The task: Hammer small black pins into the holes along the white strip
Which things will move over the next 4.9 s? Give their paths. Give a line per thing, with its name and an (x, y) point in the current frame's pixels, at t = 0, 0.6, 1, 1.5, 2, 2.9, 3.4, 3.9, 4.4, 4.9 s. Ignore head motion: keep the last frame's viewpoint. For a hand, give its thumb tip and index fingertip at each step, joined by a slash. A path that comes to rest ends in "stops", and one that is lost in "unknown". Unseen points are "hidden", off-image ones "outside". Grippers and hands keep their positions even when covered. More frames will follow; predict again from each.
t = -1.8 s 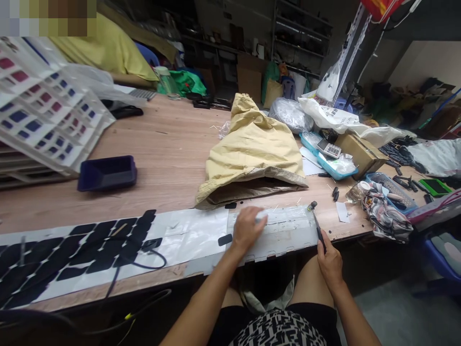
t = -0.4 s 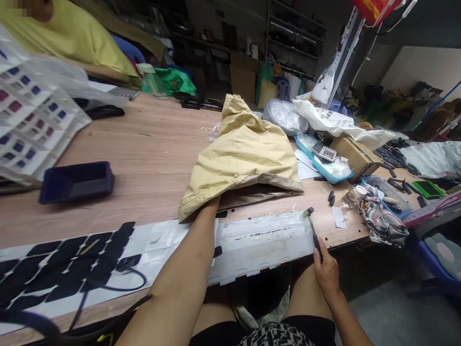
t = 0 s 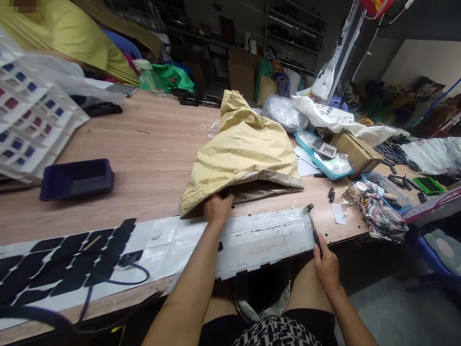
small hammer with black handle: (314, 231) (315, 233) (296, 237) (289, 239) (312, 230) (311, 230) (312, 230) (313, 232) (312, 232) (298, 237)
left hand: (233, 194)/(226, 194) (270, 222)/(271, 219) (272, 223)/(273, 221) (272, 224)/(273, 221) (272, 224)/(273, 222) (262, 237)/(264, 233) unknown
right hand: (317, 246)/(318, 234) (317, 247)/(317, 234) (302, 255)/(300, 240) (296, 258)/(293, 242) (316, 245)/(316, 233) (315, 246)/(316, 234) (315, 246)/(315, 234) (315, 246)/(316, 234) (315, 246)/(316, 234) (304, 255)/(302, 239)

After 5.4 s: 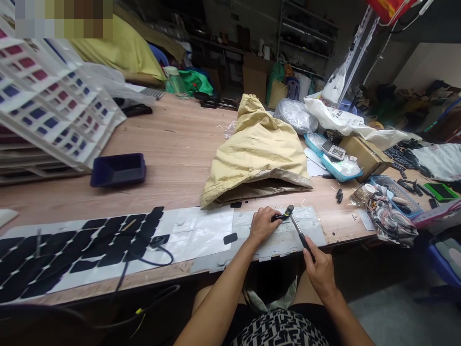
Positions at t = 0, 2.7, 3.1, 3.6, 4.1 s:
small hammer with black handle: (301, 235) (320, 230) (320, 229) (319, 230) (310, 232)
slim black plastic piece: hidden hidden (267, 207) (277, 212) (279, 217)
left hand: (280, 219)/(281, 216) (249, 185)/(249, 182) (263, 212)/(268, 207) (277, 215)/(277, 211) (279, 220)/(280, 216)
right hand: (307, 250)/(304, 236) (322, 243)/(323, 233) (322, 244)/(324, 232) (322, 244)/(323, 233) (314, 248)/(313, 235)

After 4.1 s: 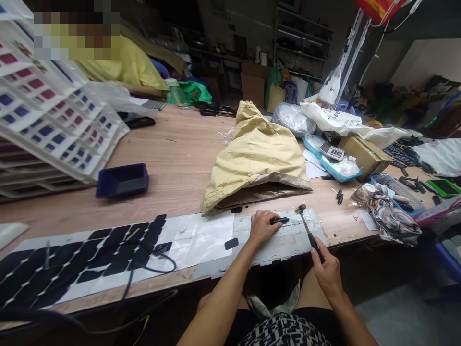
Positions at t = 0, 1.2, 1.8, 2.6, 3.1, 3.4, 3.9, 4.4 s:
small hammer with black handle: (310, 235) (320, 230) (319, 231) (319, 232) (319, 232) (319, 232) (301, 237) (294, 241)
left hand: (280, 223)/(280, 219) (282, 222)/(282, 218) (288, 281)/(287, 270) unknown
right hand: (315, 250)/(314, 237) (323, 243)/(324, 232) (322, 245)/(323, 234) (322, 246)/(321, 233) (322, 246)/(321, 234) (323, 246)/(321, 234) (308, 252)/(304, 238) (302, 255)/(297, 241)

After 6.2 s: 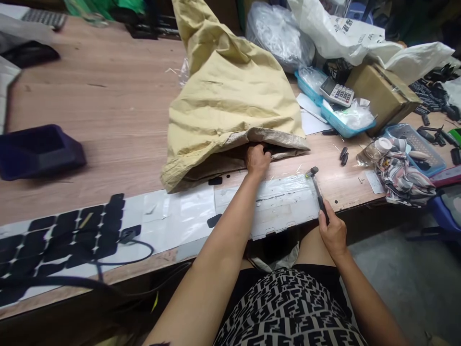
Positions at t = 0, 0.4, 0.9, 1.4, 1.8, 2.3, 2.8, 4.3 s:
small hammer with black handle: (319, 195) (319, 196) (317, 201) (295, 209) (288, 211) (318, 197) stops
slim black plastic piece: hidden (273, 190) (273, 191) (270, 190) (273, 190) (274, 189) (284, 259) hidden
left hand: (270, 150)/(267, 147) (275, 191)/(273, 189) (272, 196)/(271, 191) (272, 193)/(273, 188) (272, 193)/(273, 188) (272, 193)/(274, 188) (282, 260)/(286, 255) (268, 149)/(265, 150)
right hand: (322, 212)/(324, 200) (323, 212)/(324, 200) (319, 219)/(319, 204) (304, 227)/(300, 212) (299, 229)/(294, 214) (322, 212)/(323, 199) stops

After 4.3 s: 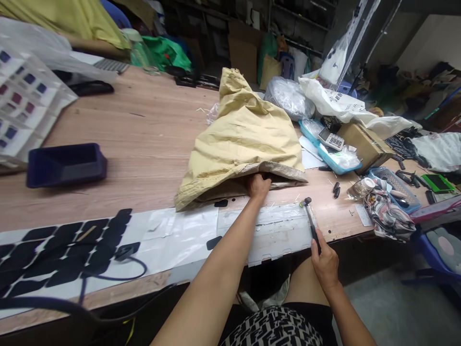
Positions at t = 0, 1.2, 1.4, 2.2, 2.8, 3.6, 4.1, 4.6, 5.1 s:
small hammer with black handle: (313, 226) (293, 235) (293, 234) (313, 225) (313, 225) (314, 226) (313, 226) (295, 235) (289, 235)
slim black plastic piece: hidden hidden hidden hidden hidden (275, 184) (273, 215) stops
left hand: (269, 179)/(266, 180) (270, 217)/(271, 213) (271, 217)/(270, 213) (272, 215)/(270, 213) (275, 261)/(271, 255) (276, 183)/(271, 185) (271, 216)/(271, 212) stops
right hand: (316, 241)/(316, 229) (300, 252)/(297, 236) (300, 252)/(297, 237) (317, 240)/(318, 228) (316, 241)/(318, 229) (316, 242)/(317, 230) (317, 243)/(317, 230) (302, 252)/(300, 237) (296, 252)/(292, 237)

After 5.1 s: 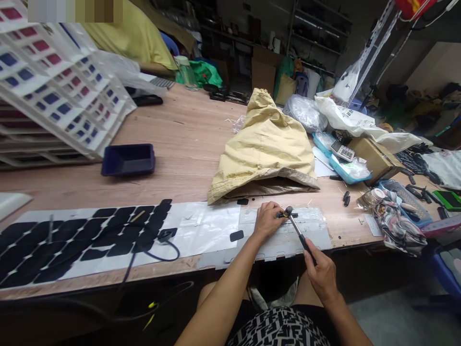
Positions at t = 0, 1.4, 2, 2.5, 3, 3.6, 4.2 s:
small hammer with black handle: (302, 236) (323, 231) (323, 231) (323, 230) (311, 234) (303, 235) (324, 230)
left hand: (285, 218)/(285, 214) (288, 183)/(286, 183) (289, 182)/(286, 186) (281, 220)/(280, 215) (284, 218)/(284, 215) stops
right hand: (308, 252)/(304, 238) (326, 245)/(327, 234) (325, 245)/(327, 235) (325, 245)/(327, 234) (315, 251)/(315, 238) (309, 253)/(308, 238) (327, 245)/(328, 234)

